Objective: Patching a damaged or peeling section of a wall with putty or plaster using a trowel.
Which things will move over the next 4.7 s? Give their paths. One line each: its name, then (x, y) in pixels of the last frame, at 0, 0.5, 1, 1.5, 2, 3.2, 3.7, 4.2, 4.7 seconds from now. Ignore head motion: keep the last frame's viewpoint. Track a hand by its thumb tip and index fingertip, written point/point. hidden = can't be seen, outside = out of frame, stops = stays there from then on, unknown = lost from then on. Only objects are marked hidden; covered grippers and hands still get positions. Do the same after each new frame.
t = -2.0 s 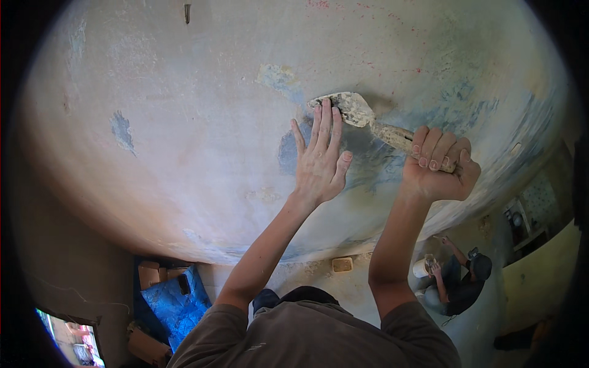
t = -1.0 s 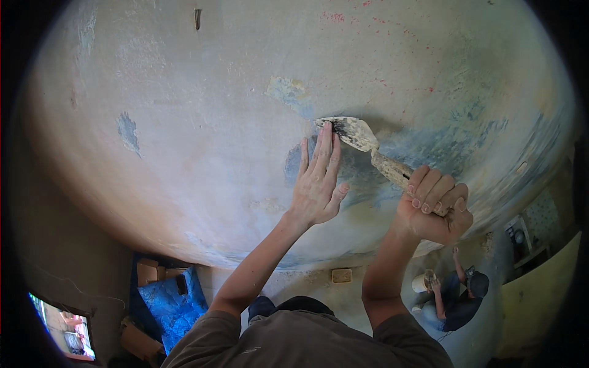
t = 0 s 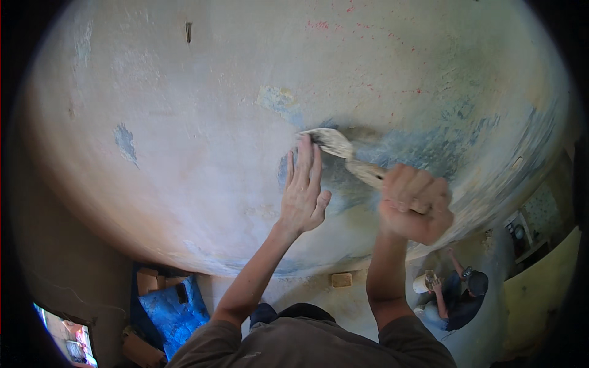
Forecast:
plaster-stained pointed trowel with wooden handle: (350, 155) (341, 229) (321, 246) (341, 212) (351, 183) (318, 265) (302, 270) (308, 279) (320, 266)
left hand: (331, 189)/(313, 145) (303, 240)/(313, 235) (300, 226)/(302, 229) (334, 190)/(329, 199) (344, 157)/(340, 173) (312, 254)/(313, 257) (291, 265)/(296, 265) (295, 276)/(299, 274) (305, 260)/(308, 259)
right hand: (444, 201)/(420, 210) (433, 258)/(414, 266) (343, 285)/(338, 275) (339, 251)/(335, 253) (349, 223)/(344, 229) (330, 287)/(336, 280) (328, 298)/(337, 291) (335, 302)/(342, 297) (334, 290)/(339, 293)

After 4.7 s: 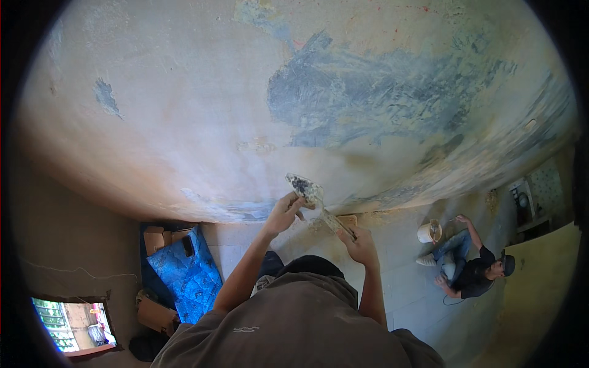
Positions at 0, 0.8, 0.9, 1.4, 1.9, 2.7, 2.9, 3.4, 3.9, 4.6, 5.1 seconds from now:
plaster-stained pointed trowel with wooden handle: (321, 205) (324, 169) (327, 169) (327, 167) (323, 169) (330, 172) (328, 165) (332, 167) (342, 182) (318, 219) (308, 212)
left hand: (304, 198)/(308, 197) (321, 181)/(311, 157) (320, 179)/(311, 156) (317, 175)/(310, 154) (316, 175)/(311, 154) (309, 174)/(309, 153) (310, 175)/(310, 154) (307, 183)/(308, 162) (291, 190)/(294, 195) (293, 194)/(295, 201) (287, 181)/(286, 189)
right hand: (336, 233)/(342, 235) (335, 200)/(344, 207) (337, 200)/(346, 206) (336, 198)/(347, 203) (336, 200)/(348, 205) (341, 200)/(355, 208) (342, 195)/(355, 204) (345, 196)/(358, 206) (354, 212)/(363, 220) (338, 243)/(342, 245) (325, 250)/(331, 247)

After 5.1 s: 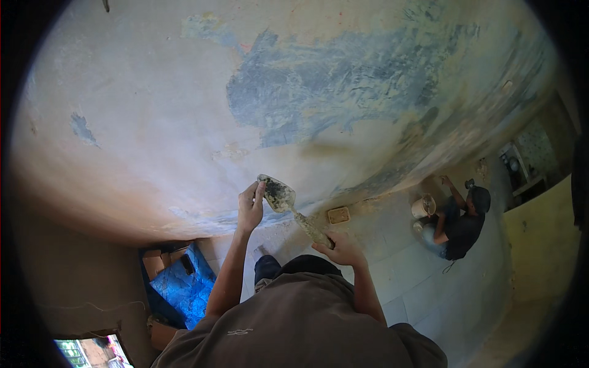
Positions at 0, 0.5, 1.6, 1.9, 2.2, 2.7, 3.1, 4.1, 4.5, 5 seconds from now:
plaster-stained pointed trowel with wooden handle: (292, 209) (323, 204) (365, 137) (358, 136) (361, 161) (330, 211) (330, 211) (329, 203) (338, 218) (325, 209)
left hand: (265, 182)/(267, 190) (254, 167)/(236, 153) (263, 143)/(199, 130) (264, 145)/(200, 130) (263, 143)/(199, 130) (300, 188)/(289, 204) (318, 201)/(319, 207) (304, 195)/(311, 202) (322, 194)/(332, 208) (314, 192)/(319, 197)
right hand: (315, 244)/(322, 240) (340, 228)/(348, 225) (397, 162)/(397, 146) (395, 160)/(393, 141) (382, 184)/(391, 172) (359, 229)/(355, 239) (365, 232)/(361, 238) (359, 224)/(359, 223) (359, 224)/(366, 223) (347, 219)/(352, 215)

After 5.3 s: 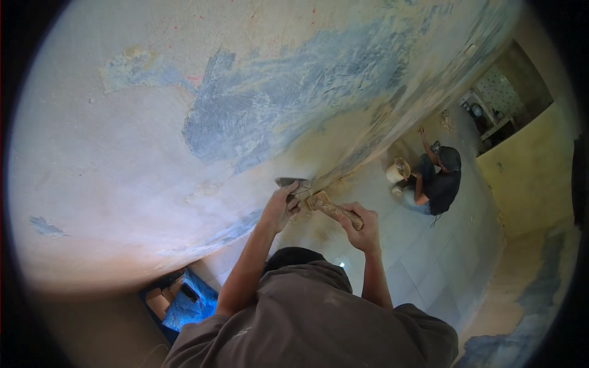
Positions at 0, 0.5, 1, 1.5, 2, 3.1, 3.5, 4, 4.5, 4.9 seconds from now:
plaster-stained pointed trowel with wooden handle: (307, 194) (339, 158) (343, 141) (343, 137) (344, 140) (332, 152) (335, 148) (328, 154) (336, 149) (342, 148)
left hand: (295, 182)/(302, 189) (323, 148)/(333, 165) (323, 131)/(335, 149) (320, 132)/(331, 146) (316, 138)/(327, 150) (311, 149)/(322, 156) (311, 144)/(323, 152) (306, 151)/(315, 158) (312, 143)/(323, 151) (316, 141)/(327, 151)
right hand: (339, 216)/(341, 210) (375, 180)/(375, 174) (383, 163)/(384, 152) (383, 157)/(384, 146) (381, 158)/(382, 146) (361, 169)/(365, 160) (371, 171)/(372, 159) (356, 170)/(359, 162) (372, 168)/(373, 159) (378, 171)/(380, 159)

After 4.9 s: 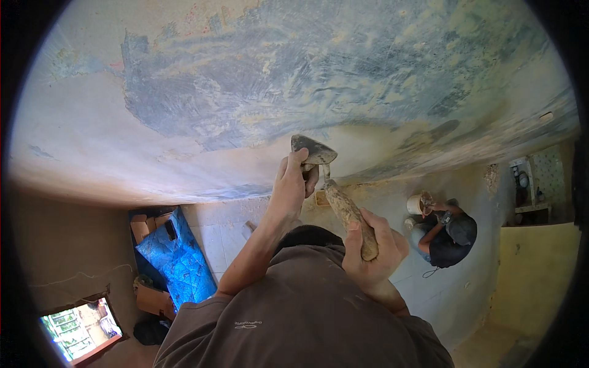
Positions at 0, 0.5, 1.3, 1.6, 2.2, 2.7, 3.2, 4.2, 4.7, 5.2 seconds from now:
plaster-stained pointed trowel with wooden handle: (326, 169) (330, 167) (324, 144) (318, 144) (334, 145) (327, 151) (335, 150) (334, 155) (328, 154) (324, 157)
left hand: (304, 147)/(313, 163) (311, 147)/(317, 165) (313, 137)/(332, 142) (307, 137)/(327, 143) (310, 126)/(330, 142) (308, 129)/(323, 146) (309, 126)/(324, 144) (310, 132)/(325, 147) (320, 144)/(323, 143) (316, 145)/(322, 146)
right hand: (352, 222)/(364, 207) (345, 220)/(352, 194) (381, 222)/(362, 207) (373, 227)/(355, 205) (386, 233)/(366, 210) (380, 211)/(358, 198) (385, 241)/(364, 218) (378, 241)/(355, 217) (369, 239)/(349, 219) (366, 211)/(348, 200)

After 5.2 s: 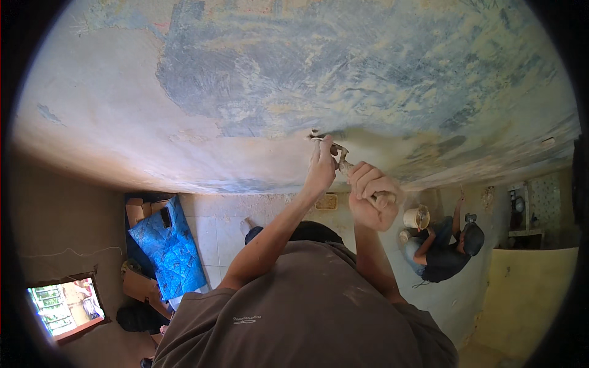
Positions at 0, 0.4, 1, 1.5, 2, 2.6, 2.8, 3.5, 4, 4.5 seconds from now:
plaster-stained pointed trowel with wooden handle: (342, 156) (342, 155) (345, 155) (351, 155) (354, 152) (330, 163) (331, 162) (326, 159) stops
left hand: (332, 145)/(337, 148) (335, 145)/(338, 145) (333, 146)/(337, 148) (335, 148)/(341, 150) (333, 136)/(343, 143) (317, 148)/(328, 155) (311, 149)/(322, 156) (301, 143)/(313, 152) (308, 143)/(319, 152) (304, 140)/(322, 152)
right hand: (384, 206)/(366, 196) (382, 206)/(364, 197) (388, 201)/(370, 196) (386, 231)/(366, 211) (391, 232)/(371, 212) (352, 212)/(344, 204) (316, 255)/(321, 238) (315, 250)/(319, 229) (317, 233)/(326, 217) (324, 237)/(328, 223)

